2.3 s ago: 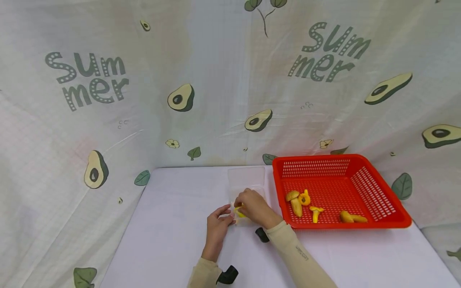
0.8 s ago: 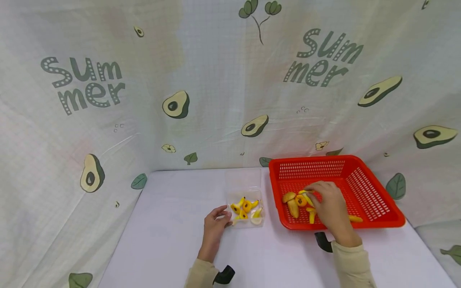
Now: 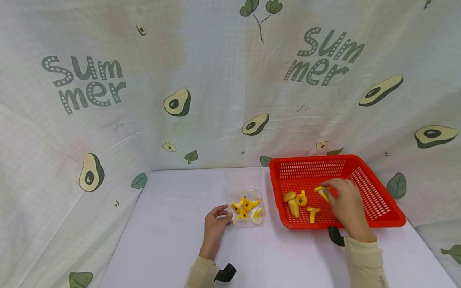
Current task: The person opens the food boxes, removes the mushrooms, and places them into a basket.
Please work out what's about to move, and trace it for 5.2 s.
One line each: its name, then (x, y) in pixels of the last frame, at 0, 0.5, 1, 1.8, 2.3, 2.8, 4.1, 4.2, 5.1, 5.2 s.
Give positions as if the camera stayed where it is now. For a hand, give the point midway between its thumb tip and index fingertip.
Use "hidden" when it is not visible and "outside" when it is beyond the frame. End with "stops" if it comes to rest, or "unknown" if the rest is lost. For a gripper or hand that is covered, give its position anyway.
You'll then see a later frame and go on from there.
yellow chanterelle mushroom: (238, 206) (238, 206) (238, 206) (236, 207) (235, 206) (235, 207) (310, 192) (313, 193) (307, 209) (306, 211)
right hand: (327, 191) (317, 192) (258, 206) (239, 209) (238, 209) (238, 208) (319, 197) (323, 197) (280, 205) (271, 206)

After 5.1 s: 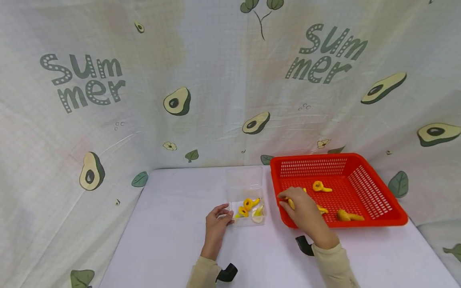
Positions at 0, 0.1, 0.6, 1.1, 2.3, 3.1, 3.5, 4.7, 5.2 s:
yellow chanterelle mushroom: (242, 212) (242, 212) (242, 212) (242, 212) (240, 213) (241, 214) (242, 210) (308, 186) (332, 195)
right hand: (282, 204) (272, 205) (248, 212) (245, 214) (241, 215) (243, 218) (245, 216) (318, 195) (318, 196)

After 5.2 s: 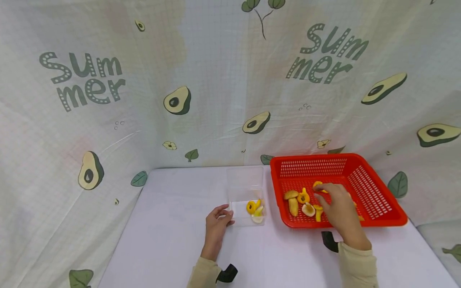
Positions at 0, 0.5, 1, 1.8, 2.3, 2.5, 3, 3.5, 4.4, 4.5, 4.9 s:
yellow chanterelle mushroom: (333, 195) (359, 205) stops
yellow chanterelle mushroom: (253, 206) (253, 206) (252, 208) (249, 210) (248, 209) (249, 209) (249, 210) (249, 210) (253, 195) (254, 194) (259, 194)
right hand: (319, 196) (266, 205) (255, 211) (249, 215) (247, 212) (247, 211) (247, 213) (246, 209) (255, 205) (256, 205) (264, 206)

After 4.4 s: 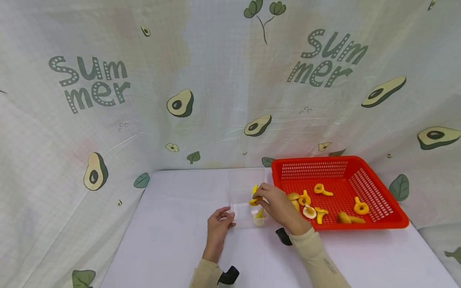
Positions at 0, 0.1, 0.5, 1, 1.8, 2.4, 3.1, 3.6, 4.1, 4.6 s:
yellow chanterelle mushroom: (255, 196) (255, 196) (261, 195) (281, 192) (331, 194) (335, 195) stops
right hand: (256, 206) (258, 206) (265, 207) (287, 203) (335, 196) (275, 208) (259, 214) stops

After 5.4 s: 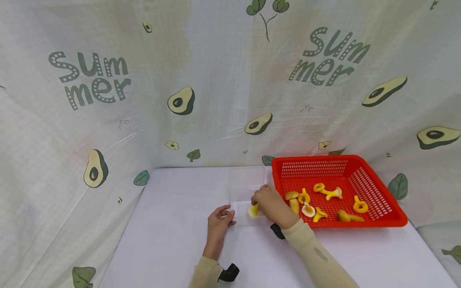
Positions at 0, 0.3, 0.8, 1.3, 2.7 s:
yellow chanterelle mushroom: (254, 210) (260, 204) (287, 199) (305, 198) (329, 207)
right hand: (257, 210) (265, 205) (293, 202) (312, 202) (341, 201)

